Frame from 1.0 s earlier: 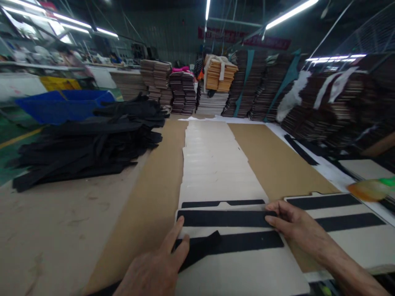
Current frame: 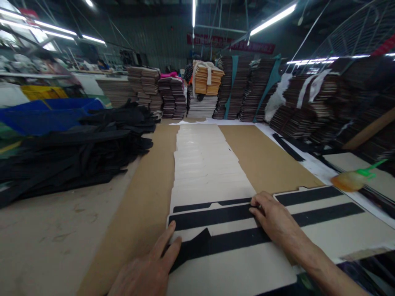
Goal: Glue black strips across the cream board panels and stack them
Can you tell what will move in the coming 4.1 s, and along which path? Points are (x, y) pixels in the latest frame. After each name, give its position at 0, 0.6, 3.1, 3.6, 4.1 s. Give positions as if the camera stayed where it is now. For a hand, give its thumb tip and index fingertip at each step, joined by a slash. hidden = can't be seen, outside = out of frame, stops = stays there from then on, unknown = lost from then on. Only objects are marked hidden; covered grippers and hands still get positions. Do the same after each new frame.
bundle of black strips: (178, 258) (175, 259) (161, 236) (166, 270) outside
cream panel with black back: (227, 253) (222, 253) (292, 201) stops
cream panel with black back: (212, 203) (212, 203) (212, 203) (214, 232) (219, 268)
right hand: (256, 208)/(254, 209) (250, 227)/(221, 211) unknown

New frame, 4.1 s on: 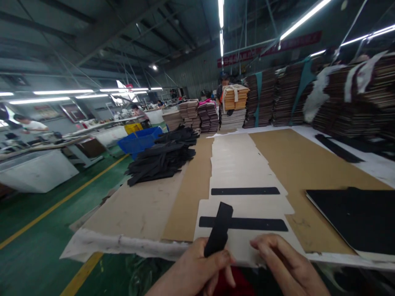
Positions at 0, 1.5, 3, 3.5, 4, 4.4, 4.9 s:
bundle of black strips: (217, 234) (214, 229) (189, 234) (190, 232) (180, 232) (204, 231) (205, 230)
black strip: hidden (235, 233) (240, 207) (239, 204) (238, 207) stops
left hand: (231, 251)/(232, 279) (236, 240)/(240, 253) (200, 236)/(209, 220) (197, 236)/(209, 220) (193, 235)/(209, 220) (192, 235)/(209, 220) unknown

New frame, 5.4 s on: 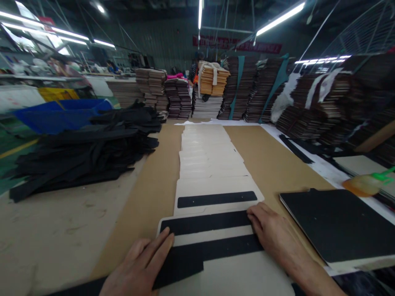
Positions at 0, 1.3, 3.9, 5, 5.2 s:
bundle of black strips: (167, 266) (162, 255) outside (218, 290) (217, 283)
cream panel with black back: (222, 261) (218, 265) (364, 241) stops
cream panel with black back: (218, 206) (218, 206) (228, 279) (223, 271) (223, 271)
black strip: (210, 222) (202, 211) (304, 191) stops
left hand: (141, 283)/(173, 235) (134, 272)/(164, 237) outside outside/(252, 289) (237, 291)/(238, 275)
right hand: (256, 215)/(251, 220) (269, 254)/(263, 226) outside (261, 273)/(243, 244) (262, 290)/(249, 248)

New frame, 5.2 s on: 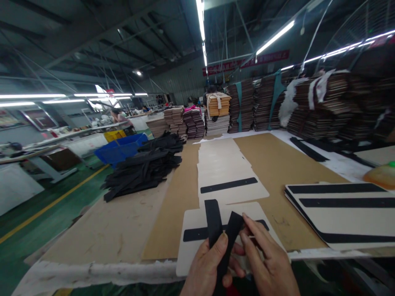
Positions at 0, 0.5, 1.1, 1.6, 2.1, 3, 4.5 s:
bundle of black strips: (219, 234) (216, 233) (156, 256) (176, 249) (175, 252) (171, 251) (169, 251)
black strip: hidden (235, 244) (255, 214) (225, 212) (223, 214) (223, 212) (220, 212)
left hand: (227, 231)/(237, 237) (223, 234)/(234, 242) (167, 255)/(171, 254) (183, 254)/(194, 231) (185, 251)/(194, 230) (178, 256)/(194, 230) (174, 254)/(193, 231)
right hand: (246, 238)/(241, 217) (236, 247)/(228, 250) (238, 200)/(241, 207) (199, 210)/(200, 214) (199, 215)/(200, 215) unknown

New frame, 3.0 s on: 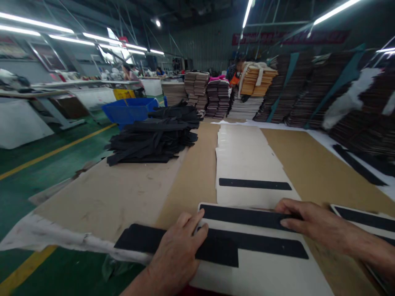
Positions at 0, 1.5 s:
left hand: (186, 253)/(207, 227) (181, 247)/(205, 225)

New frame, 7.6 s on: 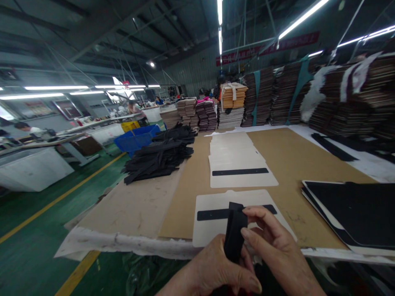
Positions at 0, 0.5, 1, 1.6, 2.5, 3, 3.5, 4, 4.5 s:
bundle of black strips: (235, 234) (225, 225) (182, 248) (188, 227) (189, 227) (189, 227) (189, 226) (184, 225) (180, 224)
black strip: hidden (239, 239) (269, 191) (235, 199) (233, 199) (234, 200) (234, 200) (231, 197) (232, 199)
left hand: (264, 292)/(254, 282) (236, 233)/(247, 281) (183, 245)/(183, 249) (199, 229)/(206, 213) (197, 233)/(205, 214) (198, 232)/(205, 214) (198, 233)/(205, 214) (194, 229)/(205, 213) (192, 227)/(205, 212)
right hand: (243, 228)/(242, 215) (239, 235)/(227, 242) (253, 180)/(255, 184) (210, 198)/(210, 199) (210, 200)/(209, 198) (210, 200)/(209, 200) (210, 200)/(209, 201) (252, 193)/(252, 194) (263, 195)/(261, 193)

